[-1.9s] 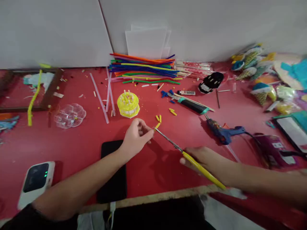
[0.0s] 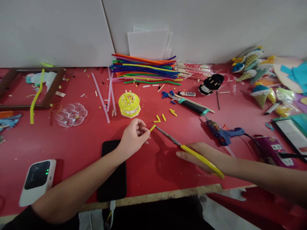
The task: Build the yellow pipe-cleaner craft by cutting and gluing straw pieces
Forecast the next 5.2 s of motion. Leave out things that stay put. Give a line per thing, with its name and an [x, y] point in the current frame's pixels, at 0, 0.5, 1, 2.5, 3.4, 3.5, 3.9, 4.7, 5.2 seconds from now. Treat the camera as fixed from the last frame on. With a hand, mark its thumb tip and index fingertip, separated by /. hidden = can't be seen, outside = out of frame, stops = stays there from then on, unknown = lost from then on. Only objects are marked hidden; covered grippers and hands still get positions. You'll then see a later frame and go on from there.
left hand: [150, 133]/[143, 128] [150, 128]/[142, 124] [151, 128]/[143, 125] [137, 112]/[137, 120] [147, 121]/[143, 125] [150, 124]/[146, 129] [153, 128]/[150, 134] [153, 129]/[150, 130] [146, 124]/[142, 122]

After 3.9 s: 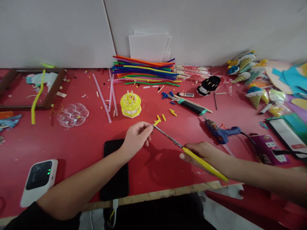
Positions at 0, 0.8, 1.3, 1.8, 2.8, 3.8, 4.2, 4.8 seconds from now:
scissors with yellow and red handles: [183, 148] [182, 147] [180, 141] [180, 141] [200, 141] [198, 144] [194, 149] [190, 150]
long yellow pipe cleaner: [146, 68] [146, 68] [146, 68] [146, 68] [146, 68] [155, 18] [127, 150] [133, 176]
left hand: [154, 128]/[151, 133] [154, 128]/[151, 129] [147, 124]/[143, 122] [146, 125]/[143, 122] [171, 108]/[172, 102] [151, 27]/[150, 33] [142, 127]/[141, 125] [146, 157]/[148, 148]
right hand: [174, 154]/[193, 161] [174, 152]/[192, 161] [173, 145]/[193, 154] [172, 148]/[194, 153] [200, 141]/[192, 156] [196, 145]/[188, 159] [194, 152]/[189, 167] unknown

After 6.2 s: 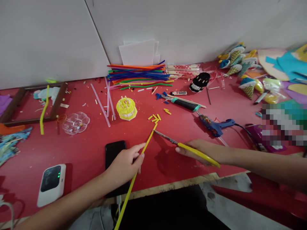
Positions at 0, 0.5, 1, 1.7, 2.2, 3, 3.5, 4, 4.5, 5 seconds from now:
scissors with yellow and red handles: [178, 144] [178, 143] [174, 147] [172, 151] stops
blue hot glue gun: [214, 127] [214, 127] [214, 127] [215, 128] outside [188, 117] [189, 129] [188, 141] [187, 143] [185, 144]
round yellow pipe-cleaner craft with sticks: [126, 109] [126, 109] [126, 109] [126, 108] [126, 107] [135, 128] [144, 136] [144, 137] [147, 138] [148, 138]
long yellow pipe cleaner: [135, 174] [130, 176] [118, 67] [120, 100] stops
left hand: [144, 155]/[147, 146] [140, 150]/[143, 143] [115, 69]/[114, 67] [128, 116]/[116, 96] [133, 115]/[122, 103] [126, 129]/[135, 127] [153, 148]/[138, 123] [153, 149]/[139, 126] [153, 146]/[148, 130] [154, 147]/[148, 129]
right hand: [172, 152]/[192, 158] [170, 150]/[193, 158] [177, 155]/[181, 150] [223, 131]/[212, 125] [257, 86]/[249, 94] [177, 124]/[180, 122] [176, 132]/[174, 130] [182, 144]/[176, 139] stops

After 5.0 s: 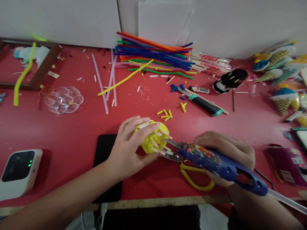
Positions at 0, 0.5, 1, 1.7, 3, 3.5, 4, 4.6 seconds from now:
blue hot glue gun: [218, 164] [227, 157] [224, 153] [223, 152] [225, 146] [227, 142] [229, 139] [222, 138]
round yellow pipe-cleaner craft with sticks: [154, 137] [151, 135] [147, 135] [149, 134] [146, 137] [146, 138] [144, 126] [142, 128]
left hand: [160, 150]/[158, 127] [160, 150]/[152, 118] [156, 153]/[145, 118] [162, 154]/[145, 120] [149, 141]/[145, 121] [151, 143]/[144, 122] [154, 139]/[137, 112] [155, 140]/[144, 114]
right hand: [206, 160]/[197, 151] [202, 154]/[197, 144] [200, 147]/[195, 143] [199, 147]/[196, 144] [197, 144]/[195, 139] unknown

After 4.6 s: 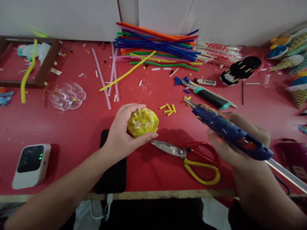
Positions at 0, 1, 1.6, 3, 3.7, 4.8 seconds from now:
blue hot glue gun: [228, 131] [202, 128] [209, 130] [236, 142] stops
round yellow pipe-cleaner craft with sticks: [143, 123] [143, 122] [142, 122] [141, 134] [143, 124] [148, 159]
left hand: [157, 134]/[145, 108] [151, 130]/[145, 128] [156, 136]/[134, 111] [149, 147]/[137, 109] [148, 131]/[139, 106] [141, 163]/[155, 133]
right hand: [208, 133]/[209, 127] [198, 133]/[197, 123] [213, 135]/[205, 124] [258, 134]/[242, 127] [148, 130]/[151, 117] [145, 131]/[125, 118]

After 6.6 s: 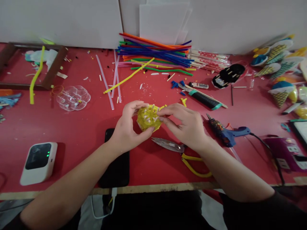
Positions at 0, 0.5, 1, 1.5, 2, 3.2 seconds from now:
left hand: [153, 129]/[145, 106] [151, 127]/[147, 108] [151, 128]/[147, 108] [152, 129]/[150, 109] [148, 125]/[153, 122] [154, 137]/[150, 106]
right hand: [161, 117]/[155, 117] [163, 117]/[158, 119] [164, 117]/[159, 122] [163, 122]/[155, 122] [159, 123]/[155, 125] [164, 115]/[160, 113]

